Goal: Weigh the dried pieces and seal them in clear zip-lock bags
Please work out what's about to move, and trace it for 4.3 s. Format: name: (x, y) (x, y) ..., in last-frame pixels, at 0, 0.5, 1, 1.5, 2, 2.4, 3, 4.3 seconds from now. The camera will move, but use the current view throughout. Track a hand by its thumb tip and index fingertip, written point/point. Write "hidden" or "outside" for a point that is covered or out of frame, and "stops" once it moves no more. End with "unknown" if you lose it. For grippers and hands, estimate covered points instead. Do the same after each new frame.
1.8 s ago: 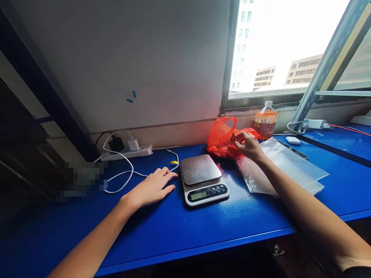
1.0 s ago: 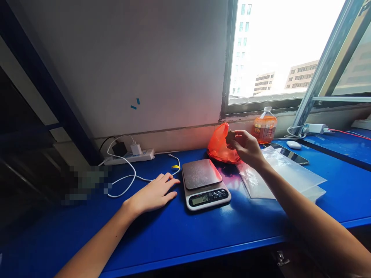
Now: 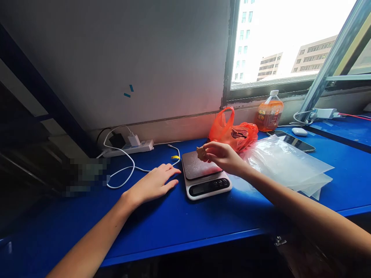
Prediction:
small curled brown dried piece: (201, 153) (188, 175) (189, 178) (187, 171) (190, 173) (185, 174) (187, 175) (188, 176)
left hand: (178, 180)/(183, 174) (187, 174)/(187, 182) (185, 178)/(185, 189) (184, 172)/(182, 179) (189, 174)/(183, 175) (189, 177)/(190, 176) (189, 178)/(191, 179) (189, 179)/(193, 180)
right hand: (205, 157)/(201, 153) (192, 181)/(198, 175) (193, 184)/(195, 183) (195, 179)/(196, 177) (191, 173)/(196, 170) (195, 174)/(196, 174) (197, 173)/(198, 177) (194, 182)/(188, 173)

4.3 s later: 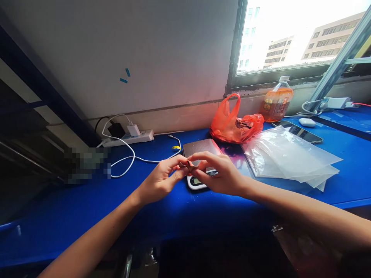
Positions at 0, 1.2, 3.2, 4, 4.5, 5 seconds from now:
small curled brown dried piece: (188, 166) (189, 168) (195, 154) stops
large orange-brown dried piece: hidden hidden hidden (245, 120) (200, 154) (199, 158)
left hand: (189, 169)/(194, 171) (189, 169)/(191, 171) (168, 151)/(176, 145) (175, 157)/(182, 155) (193, 163)/(194, 164) (195, 164)/(197, 165)
right hand: (194, 173)/(189, 163) (192, 172)/(193, 170) (237, 127)/(237, 129) (247, 116)/(249, 114) (201, 152)/(207, 150) (198, 159)/(203, 156)

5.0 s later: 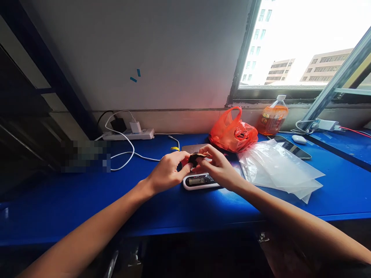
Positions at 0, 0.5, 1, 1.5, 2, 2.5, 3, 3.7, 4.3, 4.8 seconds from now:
large orange-brown dried piece: (197, 159) (198, 159) (200, 160) (200, 161) (200, 160) (195, 158) (207, 147) (204, 153) stops
left hand: (193, 165)/(194, 166) (193, 164)/(195, 164) (194, 165)/(197, 162) (195, 165)/(198, 163) (195, 165)/(196, 162) (192, 162)/(194, 158) (190, 160)/(189, 153) (188, 160)/(189, 158) stops
right hand: (196, 160)/(201, 158) (194, 161)/(202, 162) (196, 161)/(203, 162) (196, 162)/(202, 162) (197, 164)/(203, 163) (201, 159)/(198, 159) (215, 142)/(212, 144) (211, 148)/(208, 149) (268, 115)/(260, 128) (265, 112)/(260, 124)

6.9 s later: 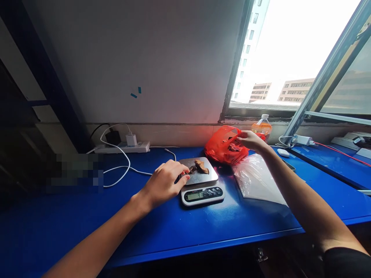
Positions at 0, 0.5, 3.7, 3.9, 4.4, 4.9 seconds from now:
red plastic bag of dried pieces: (225, 147) (232, 148) (229, 147) (229, 146) (229, 150) (231, 148)
left hand: (187, 177)/(189, 175) (189, 178)/(191, 171) (216, 124)/(216, 128) (216, 125)/(216, 128) (214, 129)/(215, 132) (212, 133)/(215, 132)
right hand: (235, 140)/(235, 143) (214, 163)/(216, 166) (230, 143)/(229, 145) (234, 139)/(231, 142) (239, 144)/(231, 146) (239, 142)/(233, 141)

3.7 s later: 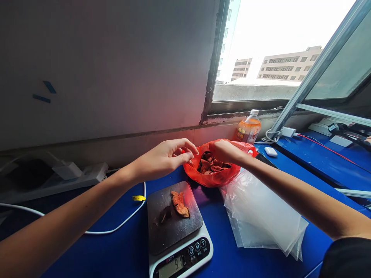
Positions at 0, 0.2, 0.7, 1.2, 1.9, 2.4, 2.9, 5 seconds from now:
red plastic bag of dried pieces: (216, 164) (216, 164) (216, 166) (218, 161) (223, 161) (223, 161) (223, 161) (209, 167)
left hand: (196, 156)/(198, 156) (196, 156)/(198, 157) (193, 165)/(197, 164) (192, 169)/(196, 162) (207, 185)/(202, 183) (213, 191)/(209, 191) (215, 164)/(211, 164) (200, 161)/(201, 160)
right hand: (217, 155)/(216, 157) (221, 151)/(217, 154) (227, 156)/(218, 157) (227, 153)/(220, 150) (212, 182)/(205, 178) (216, 184)/(212, 181) (231, 172)/(221, 167) (239, 165)/(235, 164)

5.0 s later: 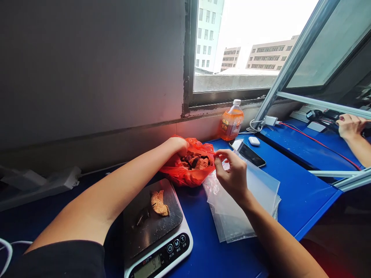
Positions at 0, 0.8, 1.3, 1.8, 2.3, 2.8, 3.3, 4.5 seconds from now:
red plastic bag of dried pieces: (190, 163) (189, 161) (189, 162) (190, 161) (195, 166) (198, 167) stops
left hand: (183, 157)/(184, 156) (187, 157)/(188, 155) (181, 159)/(185, 158) (194, 149)/(193, 151) (191, 162)/(196, 160) (206, 177)/(204, 179) (196, 176)/(202, 165) (198, 176)/(197, 177)
right hand: (218, 159)/(214, 158) (216, 160)/(213, 159) (218, 160)/(215, 158) (218, 161)/(215, 159) (233, 168)/(234, 175) (238, 174)/(239, 181) (241, 176)/(243, 183) (239, 182)/(240, 188)

